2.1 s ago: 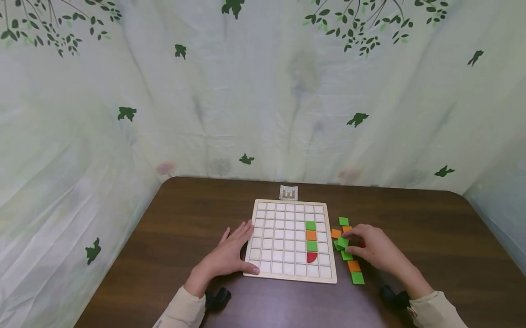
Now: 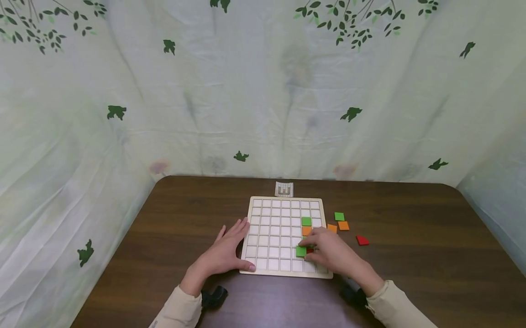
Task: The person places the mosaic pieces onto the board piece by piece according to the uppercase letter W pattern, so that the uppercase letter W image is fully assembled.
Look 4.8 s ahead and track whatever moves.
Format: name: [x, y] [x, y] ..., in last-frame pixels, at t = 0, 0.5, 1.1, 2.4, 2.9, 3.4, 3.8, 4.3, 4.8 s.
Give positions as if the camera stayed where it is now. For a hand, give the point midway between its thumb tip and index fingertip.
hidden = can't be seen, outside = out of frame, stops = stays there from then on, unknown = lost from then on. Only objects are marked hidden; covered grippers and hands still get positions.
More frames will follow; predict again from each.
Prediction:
right hand: [294, 253] [292, 254] [290, 254] [318, 243] [328, 242] [332, 241] [332, 240] [333, 230] [336, 229]

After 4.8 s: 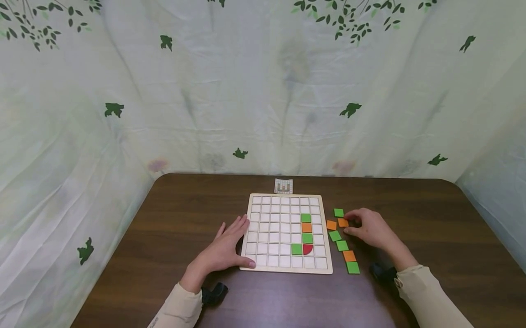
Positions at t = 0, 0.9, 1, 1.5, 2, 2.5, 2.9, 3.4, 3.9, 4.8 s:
orange square tile: [343, 222] [342, 223] [340, 223] [334, 222] [325, 226] [314, 232] [306, 235] [296, 241] [291, 244] [286, 247]
right hand: [336, 225] [335, 224] [333, 224] [327, 225] [318, 229] [308, 235] [299, 238] [290, 243] [284, 247] [279, 250]

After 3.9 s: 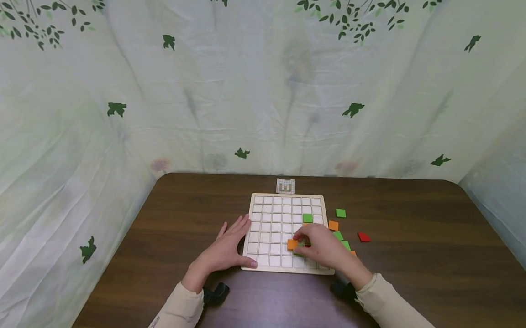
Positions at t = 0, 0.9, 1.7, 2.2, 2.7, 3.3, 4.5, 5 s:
right hand: [286, 247] [281, 250] [280, 250] [290, 242] [312, 228] [327, 214] [332, 210] [334, 212]

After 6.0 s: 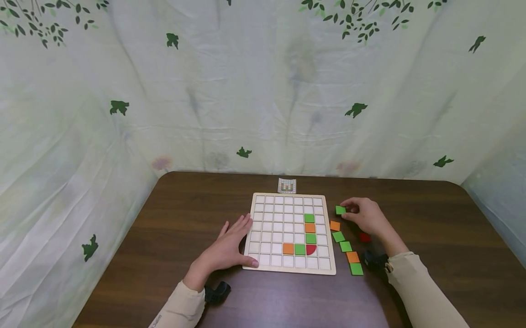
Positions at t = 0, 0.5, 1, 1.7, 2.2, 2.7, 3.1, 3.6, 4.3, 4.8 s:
green square tile: [340, 210] [333, 213] [324, 216] [307, 224] [298, 231] [293, 234] [291, 236] stops
right hand: [333, 211] [327, 213] [317, 218] [300, 226] [291, 233] [285, 236] stops

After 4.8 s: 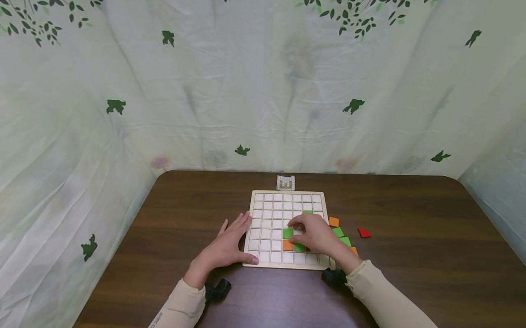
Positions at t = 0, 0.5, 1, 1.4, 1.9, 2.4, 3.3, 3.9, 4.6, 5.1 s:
orange square tile: [334, 221] [334, 221] [334, 221] [334, 221] [334, 221] [334, 222] [334, 220] [335, 217] [328, 215] [319, 217]
right hand: [281, 234] [297, 227] [314, 221] [322, 217] [326, 216] [326, 220] [327, 220] [327, 218] [320, 216] [312, 218]

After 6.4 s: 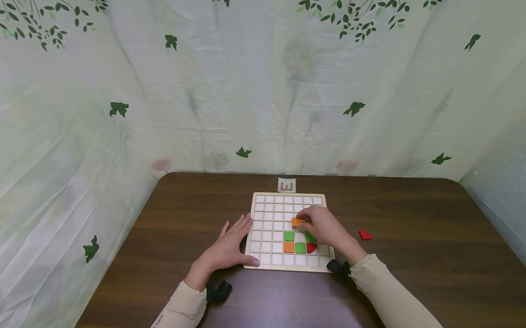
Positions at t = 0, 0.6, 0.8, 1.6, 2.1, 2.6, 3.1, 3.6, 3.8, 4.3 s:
right hand: [289, 223] [285, 225] [284, 225] [281, 225] [293, 220] [312, 217] [325, 224] [328, 232] stops

